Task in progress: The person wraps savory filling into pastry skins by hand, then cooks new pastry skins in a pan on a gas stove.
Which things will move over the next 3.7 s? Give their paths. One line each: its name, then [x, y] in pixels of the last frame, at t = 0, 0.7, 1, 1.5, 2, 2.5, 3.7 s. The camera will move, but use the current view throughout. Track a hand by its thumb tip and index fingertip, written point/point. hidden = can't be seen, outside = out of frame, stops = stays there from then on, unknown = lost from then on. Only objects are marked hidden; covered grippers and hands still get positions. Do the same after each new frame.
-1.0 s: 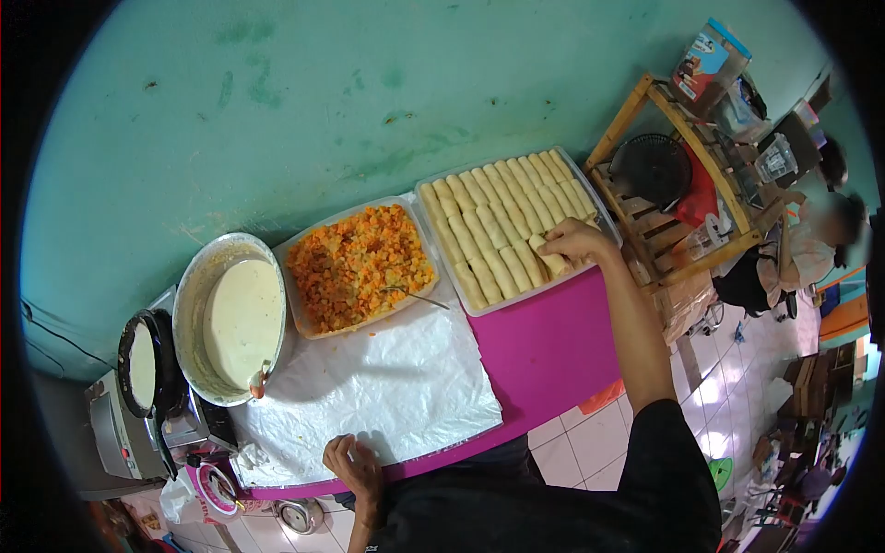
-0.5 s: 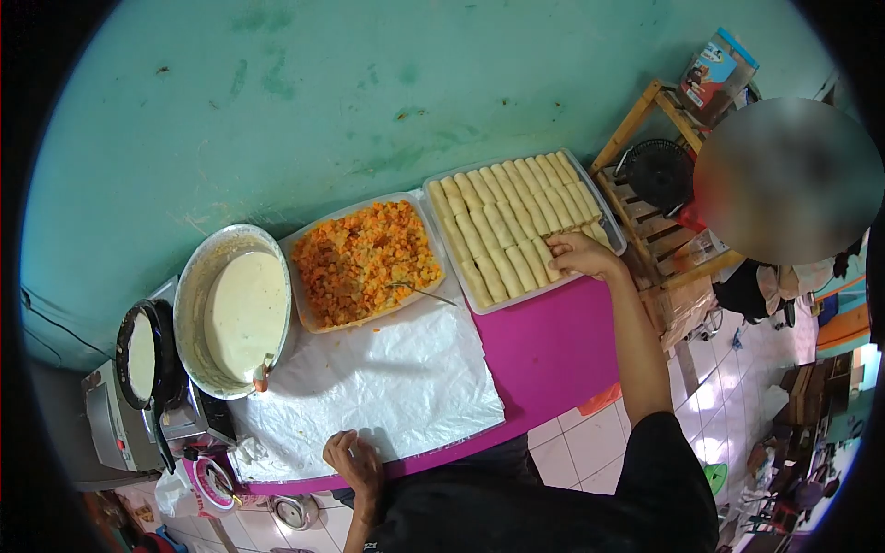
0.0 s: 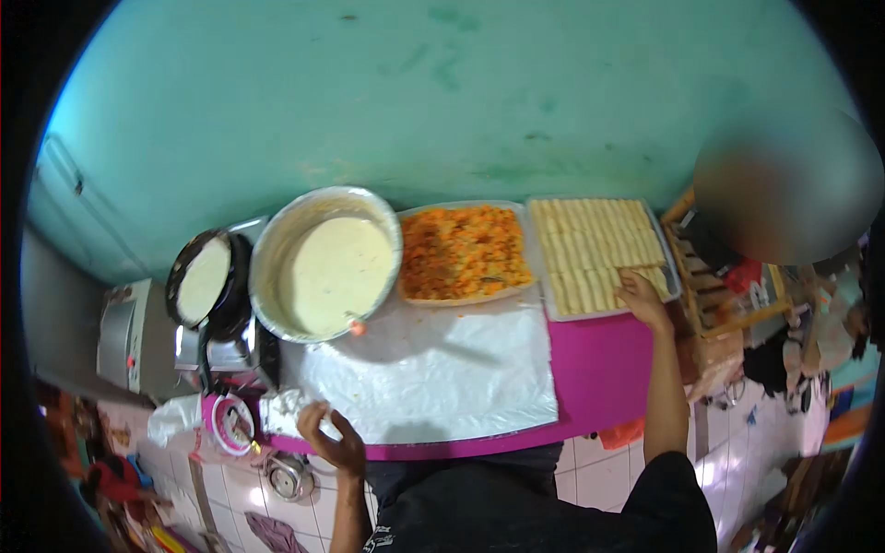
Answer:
black frying pan: [202, 281] [190, 283] [245, 287] [303, 278] [287, 331] [212, 333] [206, 292]
round pastry skin: [203, 279] [186, 288] [232, 290] [246, 284] [449, 349] [475, 391] [475, 391]
metal ladle with white and orange handle: [355, 322] [355, 322] [355, 322] [355, 322] [355, 322] [355, 322] [368, 297]
left hand: [328, 413]/[319, 407] [210, 357]/[230, 354] [318, 408]/[327, 408] [351, 412]/[352, 413] [361, 439]/[364, 442] [309, 424]/[314, 425] [278, 402]/[284, 406]
right hand: [615, 289]/[622, 272] [515, 289]/[524, 260] [237, 373]/[224, 344] [241, 363]/[229, 336] [514, 383]/[518, 377] [353, 348]/[365, 308] [386, 298]/[388, 292]

